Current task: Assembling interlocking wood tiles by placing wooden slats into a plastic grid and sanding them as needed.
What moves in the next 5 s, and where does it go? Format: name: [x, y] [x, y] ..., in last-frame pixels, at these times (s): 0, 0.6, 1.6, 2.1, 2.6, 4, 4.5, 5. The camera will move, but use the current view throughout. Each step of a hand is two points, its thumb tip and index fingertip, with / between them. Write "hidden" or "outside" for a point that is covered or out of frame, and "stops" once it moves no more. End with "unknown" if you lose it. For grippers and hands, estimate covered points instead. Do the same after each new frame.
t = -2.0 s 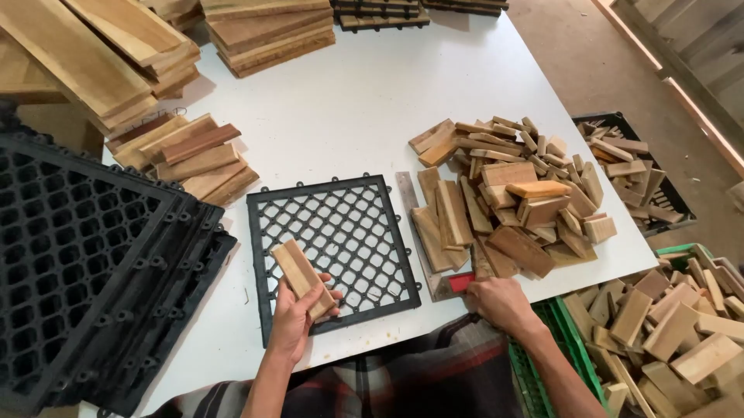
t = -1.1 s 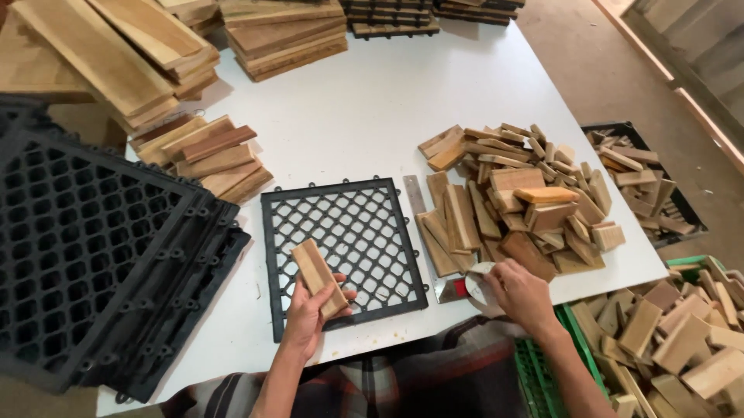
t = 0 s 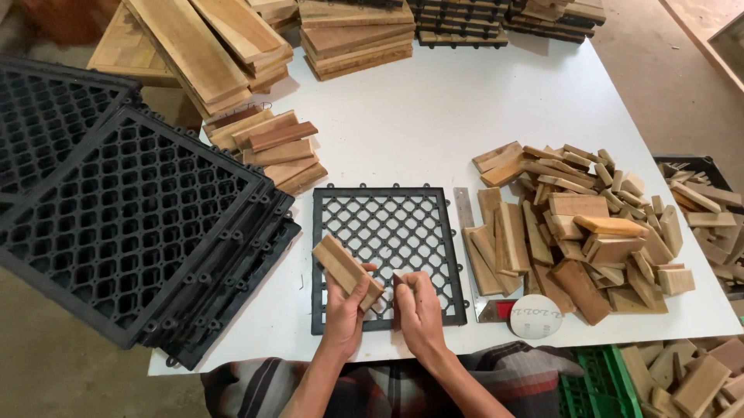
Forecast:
round sanding disc: [399, 280] [411, 269] [398, 280] [400, 284] [394, 288] [403, 283] [414, 274] [411, 281]
left hand: [366, 274]/[347, 252] [351, 282]/[334, 253] [351, 272]/[342, 253] [359, 276]/[346, 250] [364, 278]/[349, 252] [358, 277]/[349, 257] [357, 277]/[352, 257] [369, 279]/[358, 258]
right hand: [405, 285]/[402, 294] [411, 276]/[404, 272] [398, 291]/[396, 286] [402, 296]/[399, 290] [399, 299]/[394, 292] [416, 304]/[397, 289] [419, 294]/[406, 278] [419, 303]/[406, 287]

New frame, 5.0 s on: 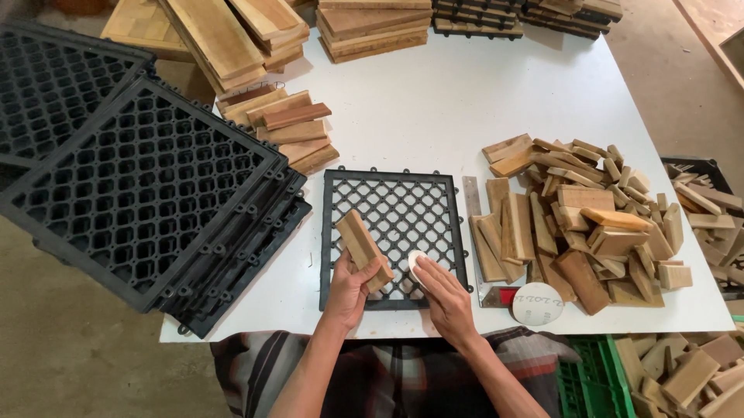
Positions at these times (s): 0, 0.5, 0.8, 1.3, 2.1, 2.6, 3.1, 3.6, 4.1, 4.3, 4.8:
light wooden slat: [364, 251] [373, 254] [375, 257] [374, 256] [369, 254] [355, 249] [351, 250] [352, 252] [357, 256] [360, 260] [373, 276]
round sanding disc: [418, 264] [419, 264] [420, 265] [420, 264] [402, 273] [418, 274] [389, 265] [415, 253] [416, 258] [390, 291] [415, 220]
left hand: [378, 260]/[367, 240] [385, 261]/[371, 242] [385, 261]/[374, 245] [387, 262]/[376, 245] [381, 261]/[367, 238] [362, 256]/[357, 240] [363, 255]/[355, 239] [358, 255]/[355, 245] [367, 267]/[357, 243] [360, 256]/[367, 247] [371, 264]/[384, 269]
right hand: [426, 285]/[414, 268] [424, 281]/[416, 264] [424, 279]/[417, 263] [426, 279]/[418, 262] [406, 291]/[398, 275] [426, 293]/[409, 274] [392, 286]/[372, 271] [429, 268]/[412, 250] [427, 280]/[413, 255] [398, 306]/[374, 296] [424, 238]/[403, 214]

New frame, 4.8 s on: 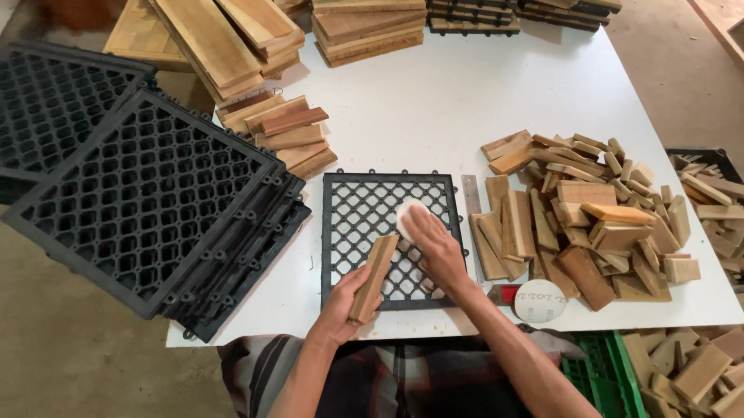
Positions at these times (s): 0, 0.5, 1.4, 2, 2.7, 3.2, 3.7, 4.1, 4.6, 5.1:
light wooden slat: [373, 278] [358, 263] [374, 265] [372, 265] [343, 254] [343, 261] [353, 254] [357, 278] [355, 294] [361, 294]
round sanding disc: [413, 221] [359, 337] [384, 223] [406, 230] [376, 332] [376, 301] [475, 260] stops
left hand: [371, 266]/[384, 270] [356, 253]/[357, 255] [363, 255]/[379, 244] [361, 258]/[381, 248] [336, 242]/[353, 246] [339, 247]/[358, 244] [350, 248]/[354, 239] [330, 267]/[316, 254] [333, 316]/[320, 287] [337, 316]/[332, 285]
right hand: [424, 238]/[402, 216] [369, 358]/[341, 343] [410, 233]/[380, 221] [435, 256]/[404, 223] [384, 352]/[362, 342] [384, 319]/[360, 308] [414, 295]/[425, 252] [373, 302]/[372, 266] [378, 310]/[372, 278] [384, 308]/[380, 277]

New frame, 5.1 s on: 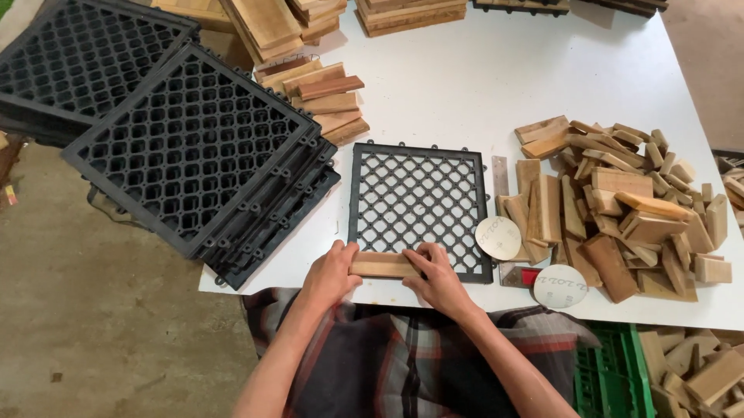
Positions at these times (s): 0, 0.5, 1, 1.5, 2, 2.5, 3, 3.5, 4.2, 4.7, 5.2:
light wooden slat: [382, 265] [390, 257] [399, 249] stops
brown wooden slat with a pale edge: [545, 209] [545, 209] [552, 203] [501, 210] [456, 239] [438, 267] [439, 276] [433, 276] [433, 273] [422, 273] [424, 275]
round sanding disc: [499, 238] [499, 238] [499, 238] [499, 238] [496, 237] [462, 218] [476, 215] [462, 230] [456, 238] stops
left hand: [358, 283]/[355, 253] [352, 269]/[349, 238] [531, 238]/[535, 217] [504, 197]/[513, 202] [464, 226]/[457, 207] [458, 239]/[461, 242] [454, 258]/[449, 236] [450, 255]/[456, 252] [444, 255]/[449, 249] [426, 250]/[434, 243] [425, 244]/[434, 247]
right hand: [404, 280]/[403, 250] [420, 268]/[423, 238] [537, 228]/[551, 215] [515, 238]/[511, 230] [483, 249]/[489, 218] [459, 247]/[449, 225] [487, 236]/[466, 215] [478, 247]/[455, 233] [489, 259]/[462, 238] [470, 261]/[459, 240] [463, 255]/[456, 226]

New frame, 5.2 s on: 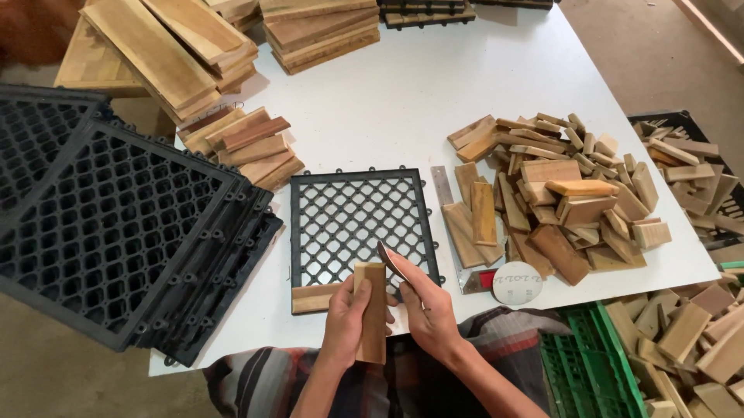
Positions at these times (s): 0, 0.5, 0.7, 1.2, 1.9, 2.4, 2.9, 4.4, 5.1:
brown wooden slat with a pale edge: [371, 312] [374, 317] [375, 318] [362, 305] [307, 294] [305, 293] [309, 291] [346, 277] [398, 245]
round sanding disc: [398, 267] [403, 268] [403, 271] [381, 317] [519, 281] [576, 294] [568, 391] hidden hidden
round sanding disc with printed back: [516, 283] [516, 283] [516, 283] [516, 283] [509, 296] [549, 297] [552, 388] hidden hidden
left hand: [368, 279]/[381, 277] [374, 284]/[388, 280] [375, 285]/[389, 281] [352, 273]/[368, 277] [293, 264]/[300, 262] [293, 265]/[295, 259] [302, 263]/[300, 258] [323, 269]/[311, 244] [321, 289]/[309, 273]
right hand: [406, 284]/[391, 256] [398, 280]/[391, 259] [405, 279]/[397, 257] [391, 331]/[376, 307] [526, 280]/[543, 266] [589, 297]/[594, 290] [571, 388]/[579, 393] [370, 305]/[372, 271] [414, 272]/[406, 258]

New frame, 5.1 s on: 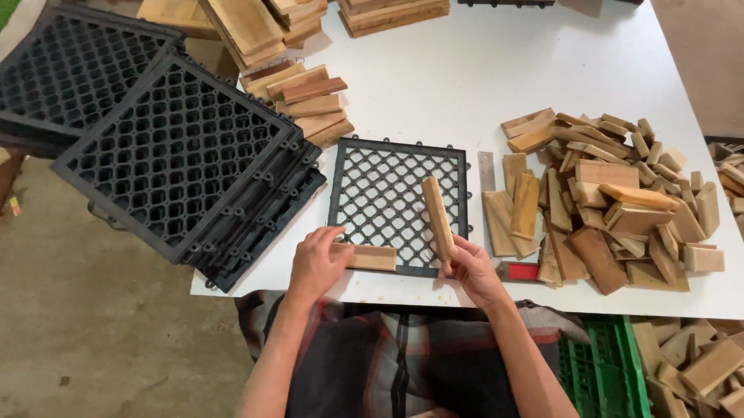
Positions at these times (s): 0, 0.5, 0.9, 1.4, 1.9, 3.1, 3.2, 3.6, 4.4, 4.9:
light wooden slat: [365, 257] [374, 250] [397, 255] [467, 222] [521, 208] [533, 197] [539, 199] [548, 199] [540, 208] [540, 208]
brown wooden slat with a pale edge: [438, 218] [495, 215] [538, 206] [538, 206] [538, 206] [538, 206] [538, 206] [538, 206] [527, 210] [397, 260]
left hand: [357, 247]/[347, 231] [366, 268]/[366, 237] [386, 274]/[383, 243] [375, 252]/[369, 246] [372, 256]/[367, 253] [361, 247]/[347, 226] [362, 248]/[349, 226] [372, 252]/[362, 228] [508, 258]/[507, 237] [389, 237]/[376, 222]
right hand: [449, 248]/[442, 234] [488, 244]/[493, 232] [475, 247]/[504, 212] [468, 236]/[479, 227] [505, 220]/[540, 206] [530, 217]/[535, 212] [542, 219]/[543, 214] [546, 220]/[549, 217] [509, 234]/[539, 219] [406, 286]/[415, 248]

